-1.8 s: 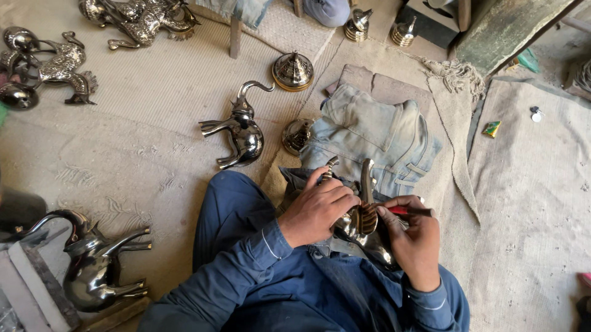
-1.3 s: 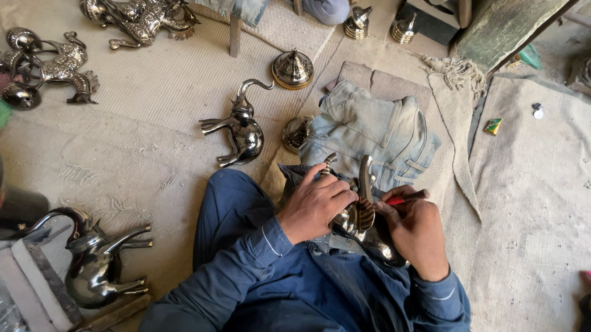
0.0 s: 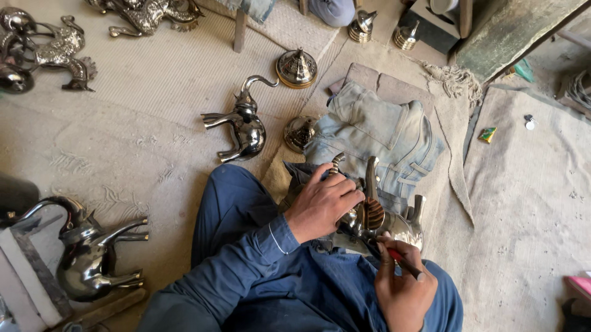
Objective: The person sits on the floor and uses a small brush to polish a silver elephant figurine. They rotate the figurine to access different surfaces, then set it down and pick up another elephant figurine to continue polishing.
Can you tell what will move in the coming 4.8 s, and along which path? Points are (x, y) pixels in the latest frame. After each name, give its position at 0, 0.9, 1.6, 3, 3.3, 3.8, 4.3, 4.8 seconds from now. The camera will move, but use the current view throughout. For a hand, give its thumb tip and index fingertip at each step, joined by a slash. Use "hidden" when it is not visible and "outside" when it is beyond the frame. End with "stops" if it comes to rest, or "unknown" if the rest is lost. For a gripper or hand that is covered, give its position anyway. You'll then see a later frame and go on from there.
thin red-handled hand tool: (397, 256) (388, 278) (367, 282) (412, 204) (414, 211) (412, 228) (405, 250) (396, 271)
right hand: (384, 243)/(392, 246) (377, 253)/(384, 258) (368, 255)/(372, 258) (389, 208)/(393, 204) (389, 214)/(391, 213) (392, 226)/(394, 225) (390, 239)/(397, 239) (383, 249)/(391, 253)

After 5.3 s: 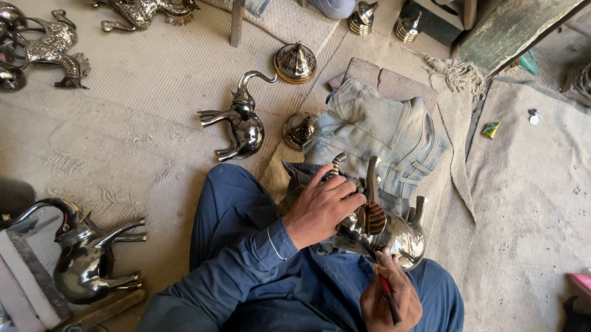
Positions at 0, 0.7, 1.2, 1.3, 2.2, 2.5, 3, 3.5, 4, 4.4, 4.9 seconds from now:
silver elephant figurine with striped ears: (382, 229) (382, 229) (409, 232) (398, 221) (389, 210) (394, 207) (399, 201) (402, 194) stops
thin red-handled hand tool: (387, 290) (452, 280) (522, 254) (496, 238) (440, 251) (440, 251) (431, 250) (424, 242) (395, 247) (383, 248) (368, 245)
left hand: (342, 211)/(361, 200) (341, 210)/(362, 199) (363, 222)/(371, 199) (357, 209)/(359, 191) (346, 189)/(358, 174) (348, 184)/(362, 168) (348, 181)/(366, 158) (350, 176)/(370, 151) (352, 173)/(371, 147) stops
right hand: (377, 262)/(385, 270) (440, 263)/(447, 263) (494, 229)/(493, 236) (484, 226)/(484, 228) (420, 229)/(428, 233) (419, 228)/(429, 230) (413, 225)/(427, 232) (411, 215)/(424, 223) (384, 222)/(394, 228) (373, 223)/(384, 233) (363, 225)/(369, 232)

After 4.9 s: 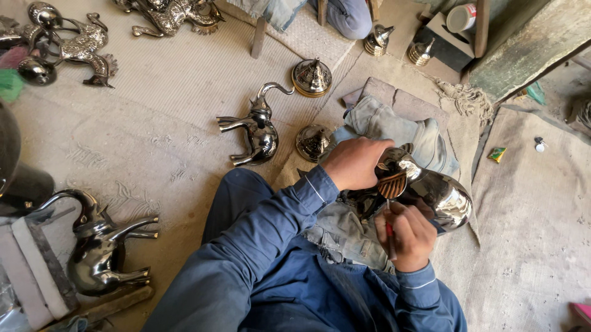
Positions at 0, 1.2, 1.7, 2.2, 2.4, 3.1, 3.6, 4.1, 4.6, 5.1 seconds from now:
silver elephant figurine with striped ears: (421, 187) (407, 215) (410, 210) (411, 206) (412, 205) (421, 195) (424, 191) stops
thin red-handled hand tool: (390, 229) (466, 256) (465, 250) (461, 246) (450, 247) (459, 234) (446, 233) (441, 231) (430, 231) (420, 231)
left hand: (374, 169)/(391, 144) (366, 195)/(384, 178) (369, 188)/(388, 171) (370, 183)/(387, 169) (368, 183)/(387, 168) (376, 175)/(398, 153) (377, 173)/(396, 151) (376, 174)/(395, 149) (378, 173)/(395, 146) (377, 171)/(393, 145)
right hand: (386, 212)/(391, 216) (445, 236)/(451, 241) (440, 230)/(447, 235) (437, 226)/(445, 229) (429, 229)/(437, 231) (437, 216)/(443, 221) (433, 213)/(438, 216) (428, 211)/(436, 216) (417, 212)/(428, 215) (410, 211)/(420, 218)

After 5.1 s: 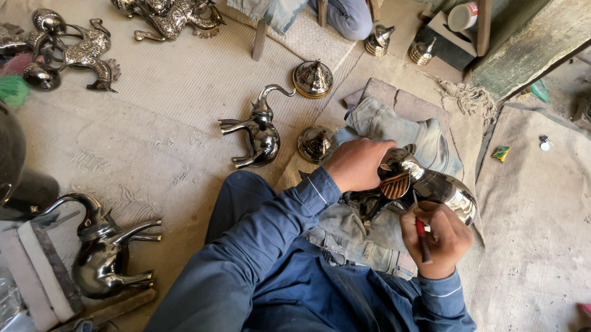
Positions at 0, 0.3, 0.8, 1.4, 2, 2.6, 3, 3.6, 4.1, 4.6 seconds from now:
silver elephant figurine with striped ears: (425, 185) (424, 186) (424, 185) (422, 187) (419, 189) (412, 215) (387, 224) (391, 219) (437, 173) (407, 154)
thin red-handled hand tool: (421, 229) (415, 229) (405, 230) (393, 231) (476, 243) (472, 264) (461, 253) (429, 222) (506, 203) (433, 220)
left hand: (378, 171)/(393, 145) (378, 171)/(393, 144) (377, 169)/(392, 143) (376, 171)/(391, 143) (374, 169)/(391, 148) (388, 182)/(408, 169) (388, 187)/(390, 189) (402, 205)/(409, 204) (398, 221)/(393, 167) (376, 168)/(377, 119)
right hand: (410, 209)/(421, 216) (406, 208)/(416, 217) (398, 209)/(409, 219) (389, 211)/(397, 218) (467, 213)/(468, 228) (481, 241)/(480, 250) (446, 223)/(445, 223) (412, 199)/(423, 200) (507, 178)/(479, 210) (430, 198)/(420, 198)

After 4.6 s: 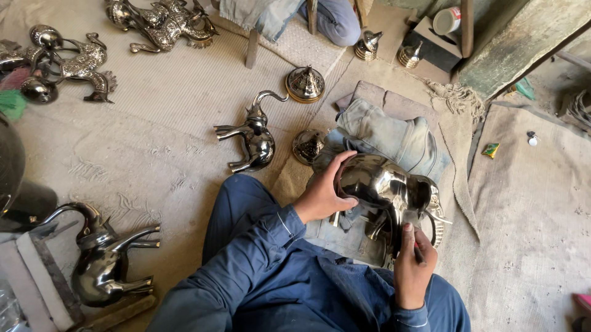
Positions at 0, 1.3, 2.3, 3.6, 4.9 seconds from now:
thin red-handled hand tool: (416, 250) (425, 236) (430, 233) (428, 260) (425, 237)
right hand: (413, 228)/(404, 227) (410, 224)/(417, 223) (414, 226)/(418, 223) (411, 254)/(416, 250) (410, 225)/(415, 225)

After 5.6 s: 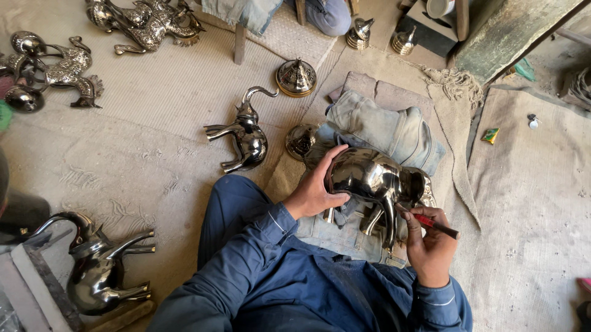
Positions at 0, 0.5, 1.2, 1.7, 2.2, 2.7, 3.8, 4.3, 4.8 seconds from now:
silver elephant figurine with striped ears: (377, 178) (376, 178) (374, 179) (375, 179) (375, 179) (377, 179) (362, 187) stops
thin red-handled hand tool: (426, 220) (425, 229) (424, 251) (422, 263) (419, 264) (448, 271) (461, 180) (435, 206) (437, 197)
left hand: (348, 198)/(347, 146) (347, 197)/(346, 146) (347, 197)/(346, 146) (346, 196)/(345, 146) (347, 197)/(345, 146) (348, 199)/(346, 146) (364, 184)/(369, 180) (363, 183)/(369, 172) (363, 183)/(369, 173)
right hand: (407, 216)/(412, 212) (406, 225)/(410, 222) (405, 242)/(411, 239) (404, 250)/(409, 249) (407, 252)/(411, 250) (430, 254)/(433, 254) (440, 171)/(446, 168) (424, 182)/(429, 193) (432, 175)/(437, 186)

